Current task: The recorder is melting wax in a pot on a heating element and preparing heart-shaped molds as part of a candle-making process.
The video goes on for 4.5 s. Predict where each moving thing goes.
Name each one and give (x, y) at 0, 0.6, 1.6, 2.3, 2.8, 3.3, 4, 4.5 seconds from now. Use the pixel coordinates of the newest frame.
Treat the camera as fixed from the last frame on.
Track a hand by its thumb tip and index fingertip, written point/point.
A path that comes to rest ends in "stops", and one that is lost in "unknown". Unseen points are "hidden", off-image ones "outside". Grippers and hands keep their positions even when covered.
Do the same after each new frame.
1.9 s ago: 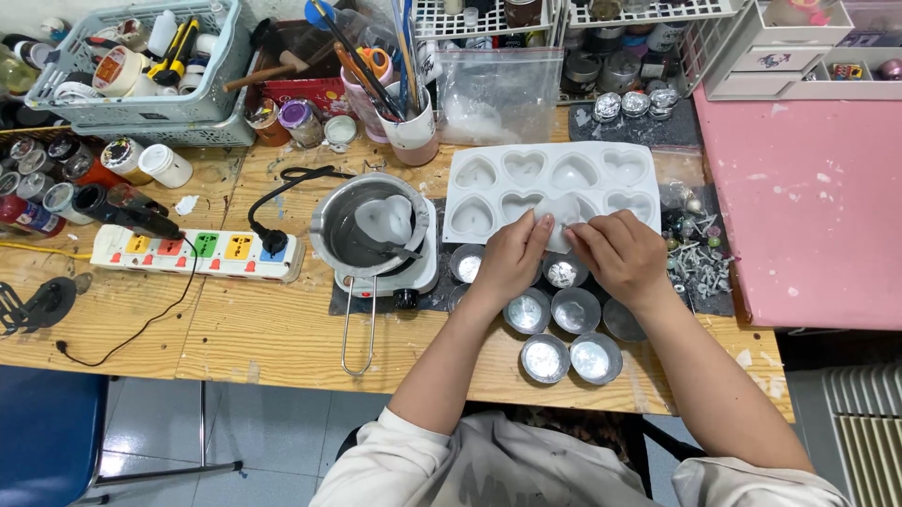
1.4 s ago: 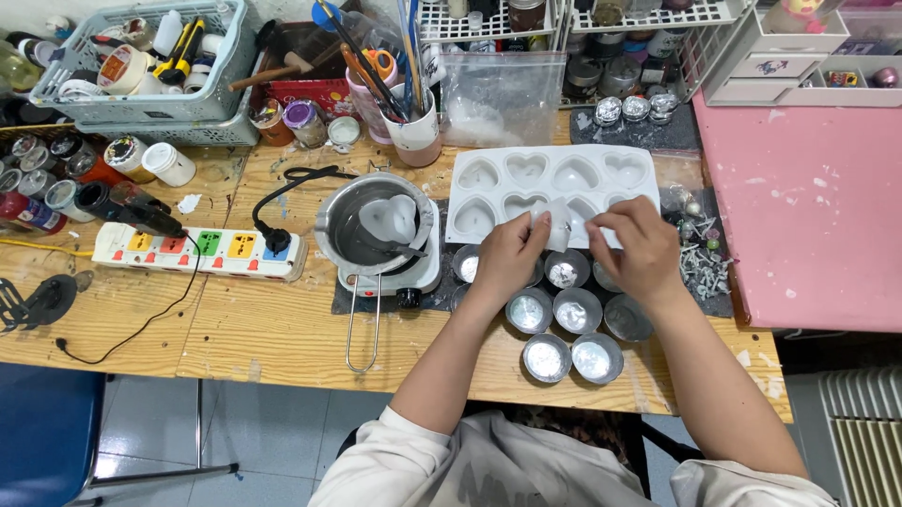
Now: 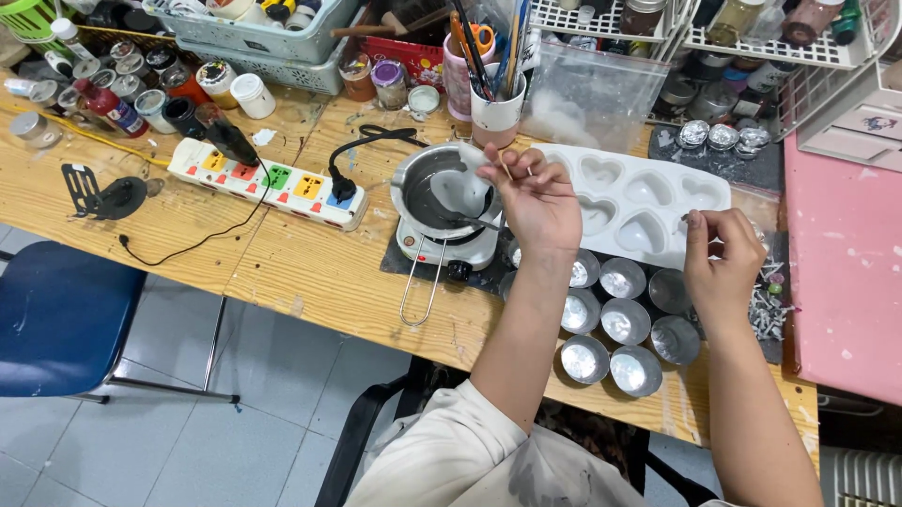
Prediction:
white silicone heart mold: (624, 206) (624, 206) (616, 197) (634, 189) (633, 192) (645, 192) (703, 173) (676, 205)
left hand: (476, 171)/(491, 146) (592, 167)/(600, 159) (593, 223)/(602, 209) (574, 206)/(553, 176) (565, 177)/(566, 176) (578, 181)/(568, 169) (644, 154)/(645, 142) (618, 215)/(616, 192)
right hand: (692, 213)/(694, 225) (717, 207)/(715, 214) (708, 222)/(738, 230) (753, 203)/(771, 204) (750, 201)/(767, 204) (770, 203)/(787, 206) (779, 197)/(786, 198) (792, 209)/(816, 206)

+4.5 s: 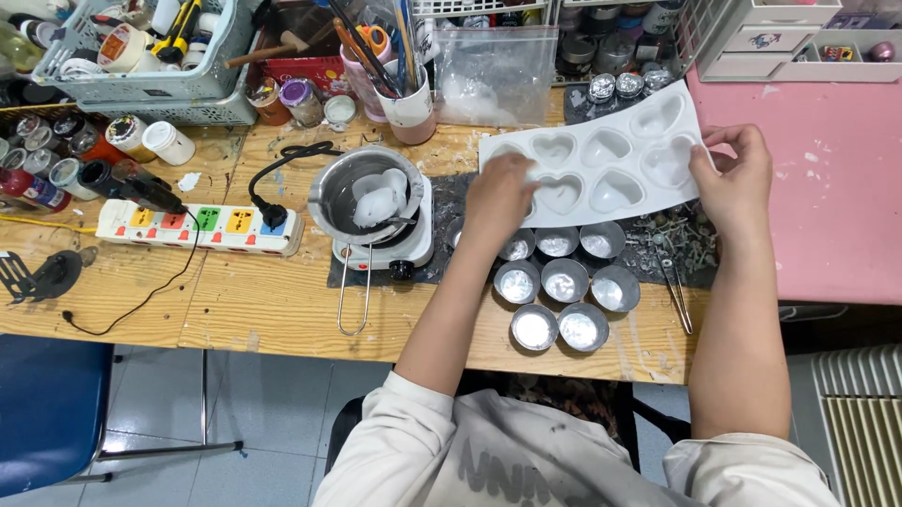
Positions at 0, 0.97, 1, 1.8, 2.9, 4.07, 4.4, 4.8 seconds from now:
translucent white wax heart: (459, 190) (459, 190) (459, 190) (518, 178) (551, 161) (548, 184) stops
left hand: (538, 185)/(533, 163) (495, 186)/(483, 179) (493, 184)/(482, 177) (500, 170)/(495, 168) (537, 180)/(543, 178) (551, 192)/(542, 187) (554, 190)/(549, 189) (554, 187)/(553, 189)
right hand: (695, 147)/(714, 140) (599, 182)/(602, 163) (577, 190)/(575, 169) (524, 208)/(521, 160) (570, 176)/(573, 173) (570, 189)/(572, 184) stops

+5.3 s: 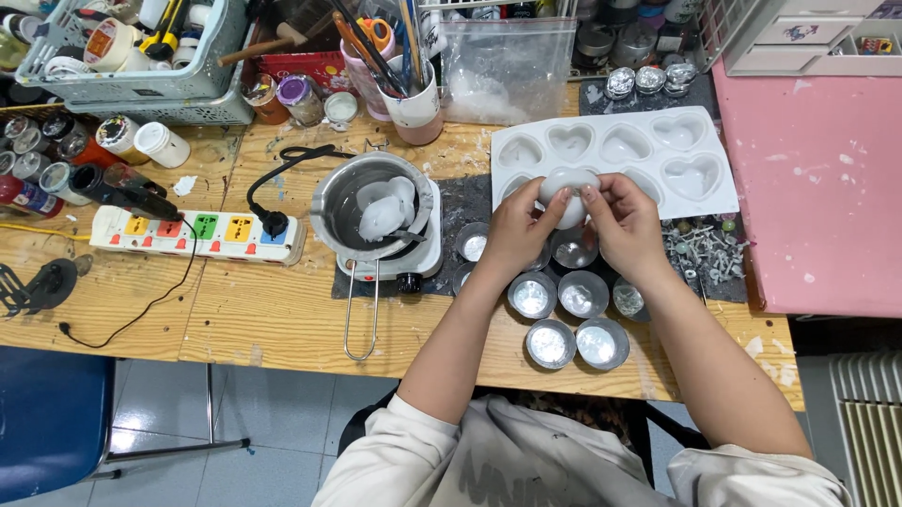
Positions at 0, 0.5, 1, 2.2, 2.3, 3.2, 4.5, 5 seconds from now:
translucent white wax heart: (568, 196) (565, 201) (566, 209) (580, 200) (574, 192) (575, 206) (596, 209) (404, 203)
left hand: (568, 196)/(562, 191) (566, 194)/(558, 197) (573, 204)/(565, 197) (571, 214)/(566, 212) (564, 204)/(560, 205) (575, 212)/(561, 223) (570, 220)/(577, 194) (544, 202)/(537, 180)
right hand: (587, 193)/(584, 191) (588, 192)/(582, 195) (586, 199)/(582, 204) (603, 176)/(593, 177) (596, 179)/(602, 162) (622, 171)/(630, 169) (622, 215)/(622, 197) (431, 214)/(429, 197)

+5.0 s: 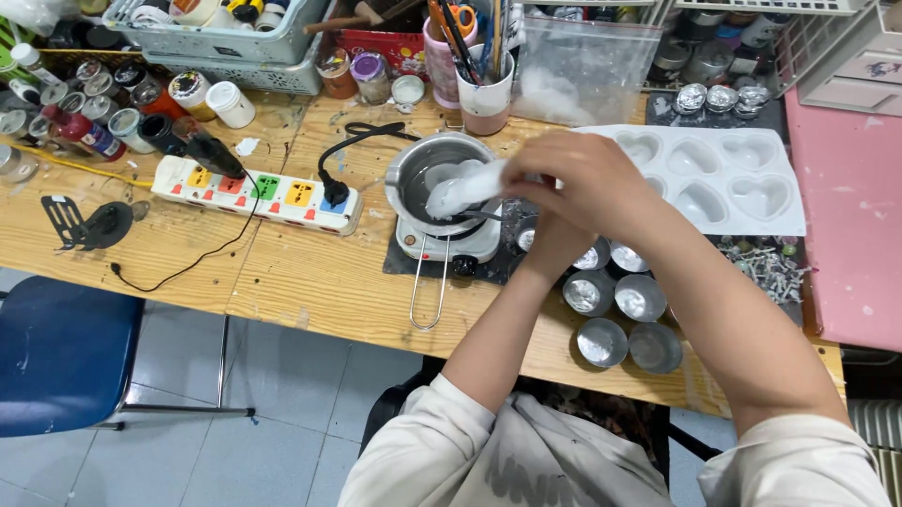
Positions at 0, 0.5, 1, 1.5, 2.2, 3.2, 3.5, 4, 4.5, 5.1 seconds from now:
white silicone heart mold: (676, 179) (676, 179) (676, 179) (684, 174) (689, 173) (692, 168) (693, 167) (687, 173) (688, 173) (667, 176)
translucent white wax heart: (475, 183) (451, 181) stops
translucent white wax heart: (589, 148) (589, 148) (589, 148) (589, 148) (589, 148) (621, 156) (626, 157) (618, 155) (610, 154) (665, 129)
left hand: (599, 204)/(596, 181) (593, 196)/(571, 158) (574, 195)/(555, 154) (575, 191)/(555, 144) (574, 160)/(565, 142) (610, 139)/(625, 128) (608, 139)/(622, 128) (595, 139)/(599, 151) (590, 135)/(588, 124) (591, 146)/(562, 120)
right hand: (510, 193)/(511, 176) (510, 183)/(500, 169) (680, 178)/(684, 169) (657, 210)/(659, 192) (645, 220)/(647, 214) (642, 141)/(660, 140) (646, 132)/(656, 134) (640, 133)/(660, 118) (623, 171)/(626, 156) (699, 114)/(693, 117)

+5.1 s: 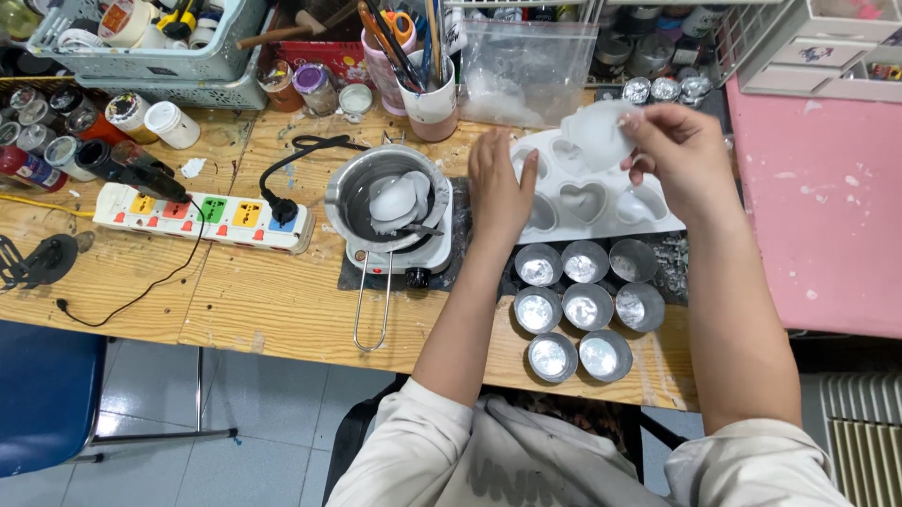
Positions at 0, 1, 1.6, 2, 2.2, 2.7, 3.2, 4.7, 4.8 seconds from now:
translucent white wax heart: (599, 135) (591, 184) (594, 189) stops
left hand: (534, 153)/(503, 128) (595, 199)/(590, 187) (597, 202)/(591, 195) (596, 195)/(577, 196) (610, 209)/(590, 192) (605, 205)/(600, 199) (606, 200)/(598, 192) (593, 188)/(603, 186) (592, 190)/(608, 189)
right hand: (632, 119)/(627, 121) (612, 199)/(617, 188) (618, 199)/(620, 193) (612, 205)/(625, 191) (614, 202)/(624, 191) (626, 198)/(624, 191) (618, 199)/(625, 188) (609, 207)/(618, 172) (612, 210)/(619, 173)

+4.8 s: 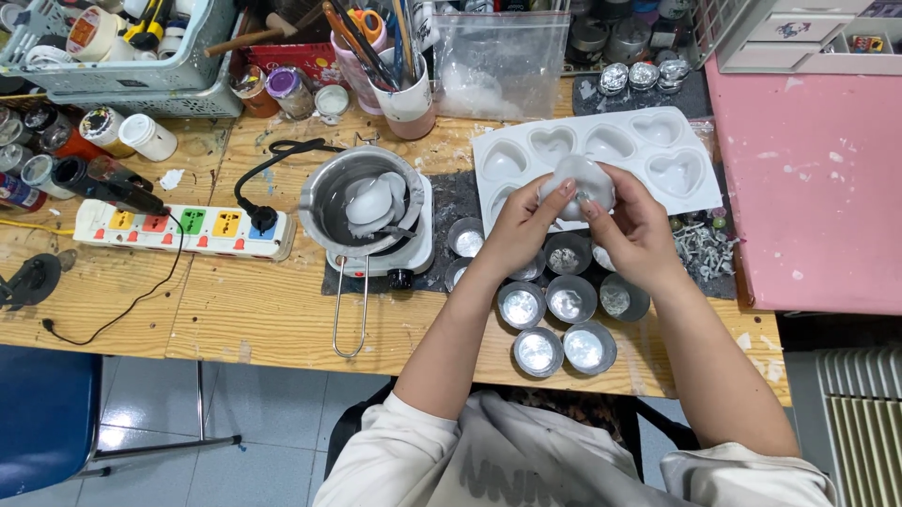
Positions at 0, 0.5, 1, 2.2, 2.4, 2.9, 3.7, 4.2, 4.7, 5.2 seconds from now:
translucent white wax heart: (576, 186) (574, 183) (582, 180) (571, 174) (573, 179) (590, 193) (347, 219) (327, 239) stops
metal stirring spoon: (396, 231) (396, 231) (396, 231) (396, 231) (396, 231) (396, 231) (396, 231) (396, 231) (387, 243) (402, 199)
left hand: (567, 189)/(584, 186) (564, 185)/(573, 186) (570, 189)/(569, 189) (565, 182)/(550, 166) (567, 185)/(555, 164) (573, 183)/(580, 168) (532, 196)/(505, 157) (507, 194)/(496, 178) (549, 219)/(536, 190) (421, 325)/(408, 300)
right hand: (589, 208)/(594, 169) (611, 184)/(615, 179) (588, 202)/(596, 180) (726, 179)/(735, 173) (720, 209)/(720, 200) (630, 207)/(622, 192) (428, 200)/(398, 194) (440, 192)/(421, 179) (427, 248)/(409, 229) (399, 167)/(406, 173)

